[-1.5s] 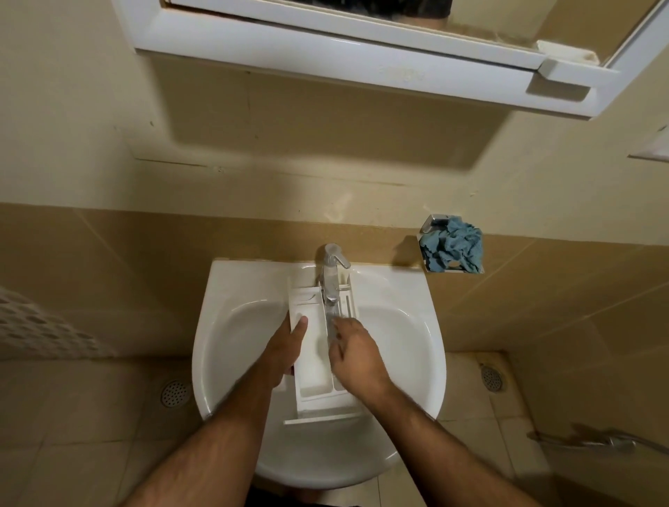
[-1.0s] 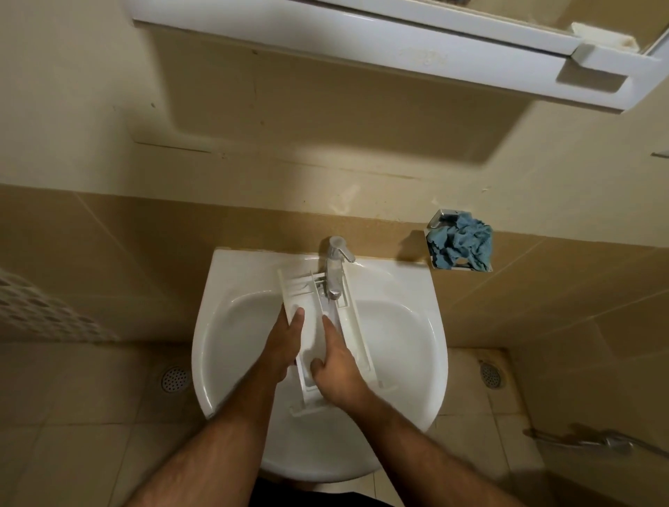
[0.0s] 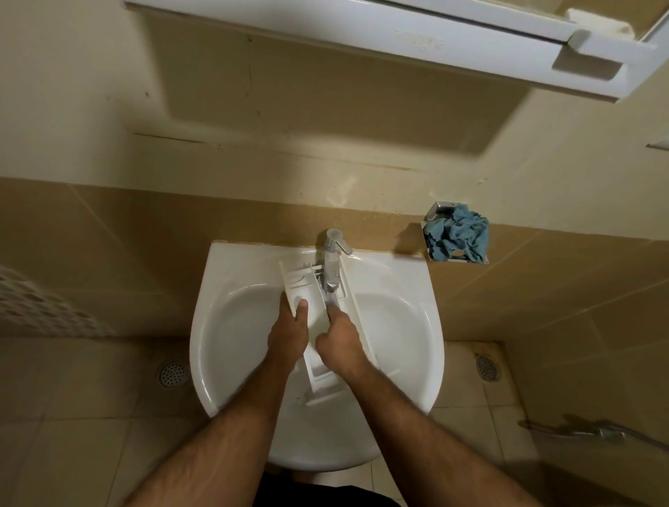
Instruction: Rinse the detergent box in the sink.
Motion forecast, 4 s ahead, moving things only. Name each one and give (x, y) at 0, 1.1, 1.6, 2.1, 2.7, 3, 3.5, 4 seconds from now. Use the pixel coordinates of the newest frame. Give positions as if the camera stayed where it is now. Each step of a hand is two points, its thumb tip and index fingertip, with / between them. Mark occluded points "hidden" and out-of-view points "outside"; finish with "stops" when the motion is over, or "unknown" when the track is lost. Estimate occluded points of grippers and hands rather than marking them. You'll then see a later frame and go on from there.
white plastic detergent drawer: (324, 332) (321, 339) (324, 337) (323, 340) (310, 343) (323, 343) (349, 347) (363, 352)
left hand: (301, 297)/(289, 290) (299, 312)/(276, 294) (305, 353)/(301, 334) (299, 342)/(301, 331) (305, 369)/(300, 355) (307, 380)/(299, 368) (348, 370)/(329, 366) (352, 381)/(342, 359)
right hand: (311, 337)/(317, 309) (333, 337)/(329, 323) (350, 331)/(336, 315) (338, 345)/(333, 320) (330, 327)/(324, 323) (328, 322)/(324, 325) (336, 317)/(331, 306) (346, 328)/(343, 300)

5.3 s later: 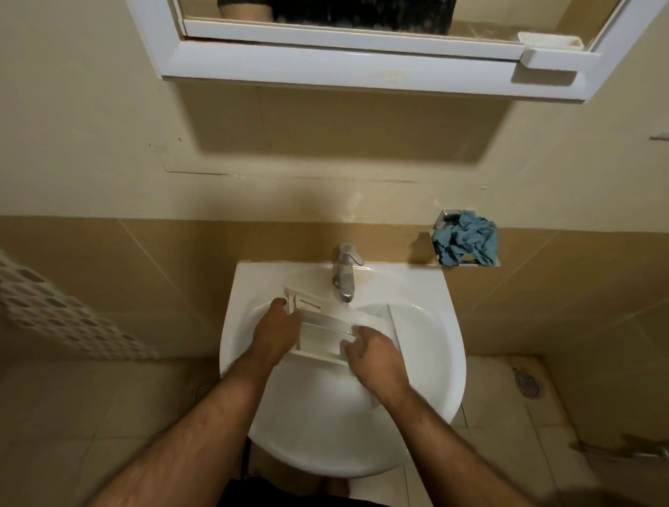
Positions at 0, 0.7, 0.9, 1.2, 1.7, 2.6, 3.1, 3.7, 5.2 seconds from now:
white plastic detergent drawer: (337, 335) (341, 362) (337, 364) (341, 361) (363, 374) (368, 370) (361, 365) (355, 373) (347, 362)
left hand: (298, 309)/(285, 299) (260, 276)/(260, 292) (301, 295)/(298, 307) (325, 319)/(327, 327) (338, 356)/(345, 345) (340, 340)/(339, 340) (334, 327)/(334, 304) (328, 333)/(328, 315) (314, 347)/(322, 337)
right hand: (345, 339)/(352, 327) (341, 399)/(327, 350) (351, 403)/(327, 354) (364, 396)/(333, 350) (373, 334)/(364, 314) (356, 318)/(336, 306) (366, 325)/(336, 302) (353, 332)/(332, 312) (339, 328)/(354, 326)

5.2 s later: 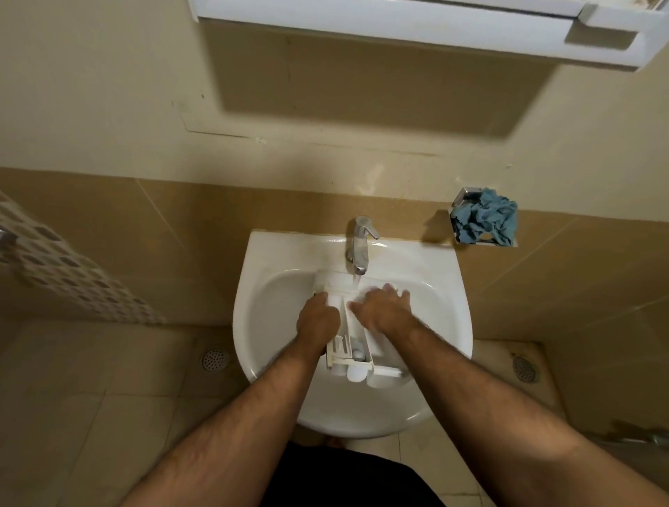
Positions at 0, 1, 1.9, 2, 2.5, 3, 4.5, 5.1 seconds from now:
white plastic detergent drawer: (358, 332) (338, 328) (363, 342) (371, 347) (384, 344) (396, 328) (371, 346) (351, 338)
left hand: (327, 316)/(334, 308) (296, 312)/(295, 306) (331, 336)/(335, 337) (340, 331)/(338, 337) (351, 292)/(342, 292) (363, 296)/(360, 303) (370, 315)/(364, 329) (344, 309)/(339, 313)
right hand: (352, 300)/(365, 299) (347, 302)/(343, 289) (357, 307)/(361, 316) (358, 305)/(366, 315) (357, 320)/(369, 318) (372, 336)/(374, 313) (364, 327)/(377, 325) (345, 300)/(348, 283)

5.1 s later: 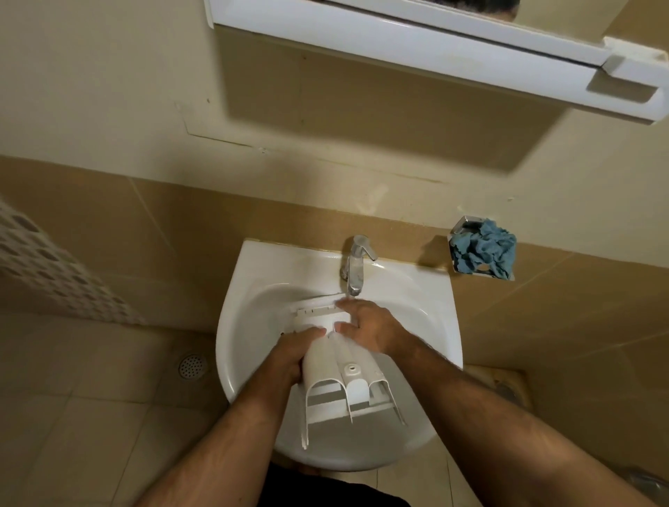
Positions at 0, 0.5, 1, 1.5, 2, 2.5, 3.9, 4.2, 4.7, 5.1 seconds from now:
white plastic detergent drawer: (339, 361) (341, 357) (365, 339) (373, 331) (348, 331) (325, 332) (348, 342) (359, 344) (359, 357) (361, 367)
left hand: (334, 330)/(328, 333) (330, 324)/(328, 325) (339, 314)/(344, 321) (348, 306)/(360, 307) (321, 308)/(333, 307) (302, 314)/(311, 320) (320, 315)/(324, 319) (334, 315)/(338, 311) (345, 318)/(350, 323) (362, 374)/(356, 340)
right hand: (335, 320)/(339, 302) (343, 321)/(357, 300) (379, 326)/(377, 332) (389, 321)/(386, 328) (367, 320)/(365, 322) (344, 318)/(342, 318) (366, 324)/(362, 324) (378, 334)/(374, 333) (386, 346)/(390, 339) (391, 368)/(420, 364)

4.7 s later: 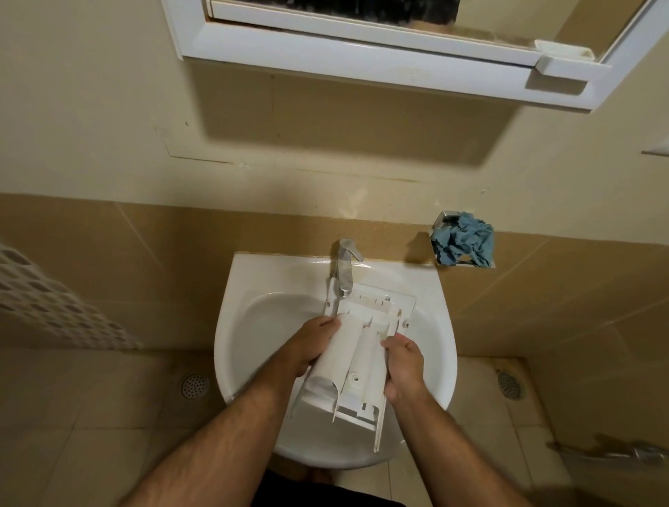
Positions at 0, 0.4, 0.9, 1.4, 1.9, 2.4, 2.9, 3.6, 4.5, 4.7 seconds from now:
white plastic detergent drawer: (355, 358) (358, 367) (345, 350) (343, 325) (331, 316) (325, 320) (351, 324) (362, 328) (372, 339) (362, 345)
left hand: (339, 320)/(344, 325) (358, 373)/(351, 341) (338, 357)/(349, 312) (325, 316)/(325, 286) (341, 357)/(348, 318) (336, 344)/(347, 315) (318, 348)/(324, 307) (344, 336)/(324, 287) (336, 313)/(325, 315) (324, 315)/(311, 307)
right hand: (381, 344)/(384, 337) (387, 365)/(415, 359) (370, 330)/(399, 307) (364, 309)/(385, 301) (360, 303)/(379, 302) (352, 304)/(362, 308) (377, 311)/(388, 312) (391, 316)/(408, 315) (401, 326)/(417, 334) (395, 329)/(415, 342)

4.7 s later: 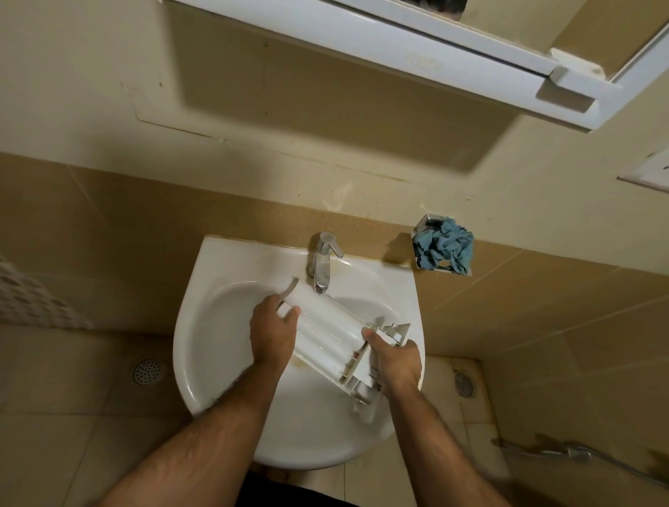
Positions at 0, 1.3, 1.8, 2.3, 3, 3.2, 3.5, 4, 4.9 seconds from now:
white plastic detergent drawer: (334, 343) (295, 351) (296, 365) (308, 353) (310, 342) (308, 343) (310, 342) (310, 348) (310, 357)
left hand: (297, 309)/(284, 300) (278, 313)/(259, 314) (284, 327)/(268, 311) (299, 317)/(293, 295) (299, 338)/(294, 319) (304, 323)/(301, 292) (303, 335)/(298, 301) (308, 331)/(299, 293) (316, 331)/(314, 284)
right hand: (369, 329)/(387, 343) (299, 323)/(325, 312) (306, 347)/(316, 349) (309, 324)/(331, 328) (312, 319)/(336, 323) (312, 322)/(335, 324) (314, 311)/(333, 323) (313, 319)/(329, 331) (314, 328)/(333, 343)

